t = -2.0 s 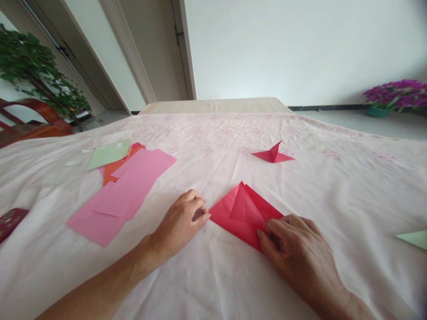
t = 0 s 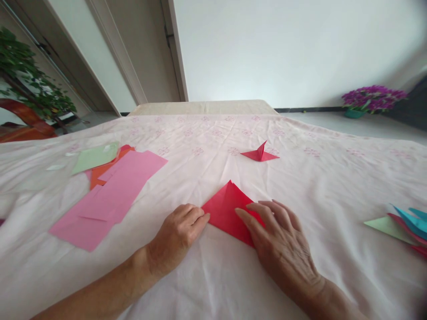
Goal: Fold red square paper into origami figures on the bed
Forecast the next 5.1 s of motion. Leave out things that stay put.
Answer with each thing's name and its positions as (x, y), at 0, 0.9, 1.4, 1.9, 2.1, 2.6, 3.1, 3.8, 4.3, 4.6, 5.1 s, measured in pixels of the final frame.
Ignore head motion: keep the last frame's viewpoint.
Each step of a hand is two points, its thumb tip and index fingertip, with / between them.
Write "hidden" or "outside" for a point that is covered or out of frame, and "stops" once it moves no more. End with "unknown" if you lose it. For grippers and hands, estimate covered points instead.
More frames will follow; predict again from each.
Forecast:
red square origami paper: (234, 212) (238, 218) (246, 223) (228, 224) (213, 239) (179, 273) (179, 276) outside outside outside outside
left hand: (203, 223)/(212, 219) (190, 230)/(213, 217) (226, 243)/(238, 219) (179, 230)/(189, 243) (149, 242)/(159, 260) (92, 270)/(110, 265) outside/(114, 248) (96, 317)/(132, 319) outside outside/(165, 308) outside/(147, 312)
right hand: (248, 227)/(241, 217) (259, 259)/(248, 256) (266, 221)/(262, 197) (269, 234)/(255, 206) (259, 254)/(246, 223) (233, 316)/(223, 266) outside/(208, 282) (229, 300)/(278, 241) outside outside outside

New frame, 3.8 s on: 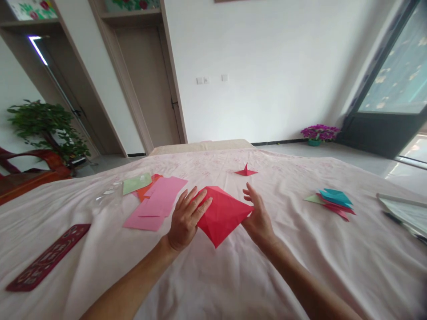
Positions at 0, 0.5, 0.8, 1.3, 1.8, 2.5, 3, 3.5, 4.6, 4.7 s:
red square origami paper: (220, 213) (215, 248) (213, 248) (214, 248) (212, 233) (212, 235) (210, 233) (210, 235) stops
left hand: (198, 212)/(212, 203) (198, 248)/(212, 238) (198, 244)/(211, 234) (192, 247)/(201, 243) (193, 240)/(189, 244) (190, 241)/(188, 243) (190, 243)/(189, 243) (188, 239)/(187, 245) (187, 243)/(208, 227) (189, 242)/(207, 228)
right hand: (237, 209)/(248, 186) (242, 249)/(225, 234) (231, 253)/(216, 242) (237, 251)/(224, 242) (229, 230)/(237, 242) (231, 235)/(235, 238) (222, 222)/(226, 227) (221, 224)/(221, 223) (225, 229)/(214, 219) (225, 229)/(214, 218)

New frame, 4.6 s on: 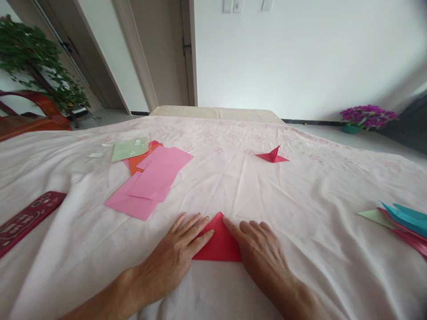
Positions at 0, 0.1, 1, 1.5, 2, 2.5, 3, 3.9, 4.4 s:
red square origami paper: (220, 243) (220, 243) (215, 236) (221, 248) (228, 251) (224, 240) (222, 219) (214, 218) (215, 211)
left hand: (185, 248)/(216, 234) (186, 247)/(215, 234) (206, 316)/(224, 265) (164, 281)/(177, 250) (163, 290)/(187, 214) (217, 249)/(203, 215) (219, 212)/(199, 198) (211, 214)/(209, 202) (192, 214)/(195, 187)
right hand: (239, 236)/(225, 219) (239, 237)/(225, 219) (229, 245)/(221, 220) (268, 254)/(264, 230) (280, 265)/(282, 279) (260, 261)/(258, 258) (244, 230)/(243, 222) (244, 227)/(233, 220) (247, 222)/(234, 219)

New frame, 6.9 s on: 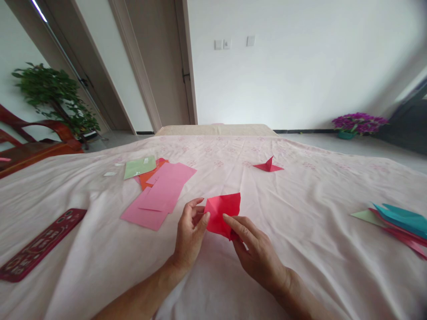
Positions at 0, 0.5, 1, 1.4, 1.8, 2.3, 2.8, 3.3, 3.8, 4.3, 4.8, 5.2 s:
red square origami paper: (222, 213) (228, 219) (228, 224) (228, 225) (229, 226) (229, 228) (234, 234) (229, 237) (228, 227) (224, 219) (233, 221) (231, 227)
left hand: (209, 212)/(202, 200) (215, 221)/(218, 218) (227, 236)/(224, 228) (227, 232)/(222, 227) (226, 236)/(224, 233) (223, 242)/(224, 241) (225, 249)/(228, 248) (221, 240)/(223, 240) (221, 227)/(219, 225) (220, 221)/(209, 205) (228, 228)/(226, 229) (217, 222)/(220, 225)
right hand: (236, 234)/(223, 215) (240, 230)/(232, 210) (240, 231)/(236, 211) (238, 230)/(243, 206) (239, 236)/(238, 216) (250, 219)/(245, 207) (240, 227)/(236, 216) (238, 232)/(231, 225) (240, 221)/(227, 221) (231, 228)/(234, 206) (242, 228)/(241, 232) (241, 231)/(238, 238)

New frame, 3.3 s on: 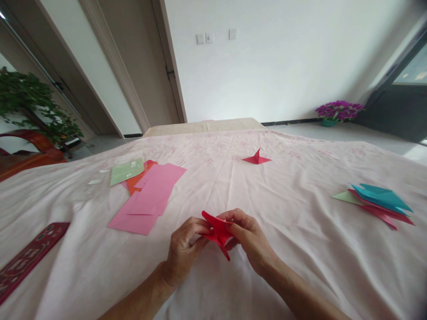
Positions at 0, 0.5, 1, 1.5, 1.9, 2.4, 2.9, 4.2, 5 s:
red square origami paper: (218, 232) (215, 222) (212, 215) (220, 216) (218, 222) (211, 214) (212, 215) (222, 222) (222, 220)
left hand: (210, 236)/(212, 235) (209, 223)/(208, 222) (207, 217)/(197, 202) (214, 224)/(214, 225) (204, 219)/(208, 222) (206, 221)/(208, 216) (207, 220)/(210, 216) (217, 233)/(217, 225) (213, 229)/(214, 211)
right hand: (226, 226)/(219, 220) (226, 215)/(215, 217) (218, 223)/(222, 201) (228, 222)/(228, 225) (228, 225)/(226, 232) (227, 228)/(233, 207) (227, 232)/(228, 216) (232, 240)/(228, 232) (231, 235)/(230, 239)

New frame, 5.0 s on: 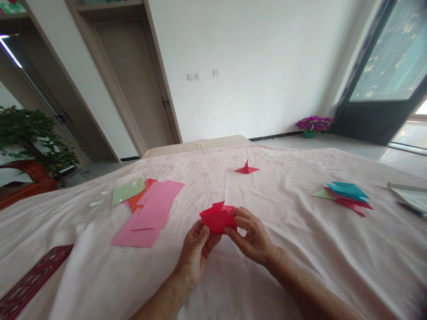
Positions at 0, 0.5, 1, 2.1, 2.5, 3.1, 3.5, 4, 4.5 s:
red square origami paper: (218, 218) (220, 217) (218, 212) (206, 188) stops
left hand: (211, 225)/(211, 213) (214, 224)/(215, 217) (215, 220)/(214, 211) (201, 189)/(206, 188) (201, 189)/(206, 186) (202, 191)/(205, 188) (206, 193)/(208, 191) stops
right hand: (226, 228)/(226, 233) (226, 232)/(220, 229) (225, 221)/(229, 197) (218, 190)/(217, 181) (219, 192)/(215, 179) (219, 190)/(217, 182) (217, 191)/(216, 187) (217, 192)/(216, 188) (218, 193)/(213, 182)

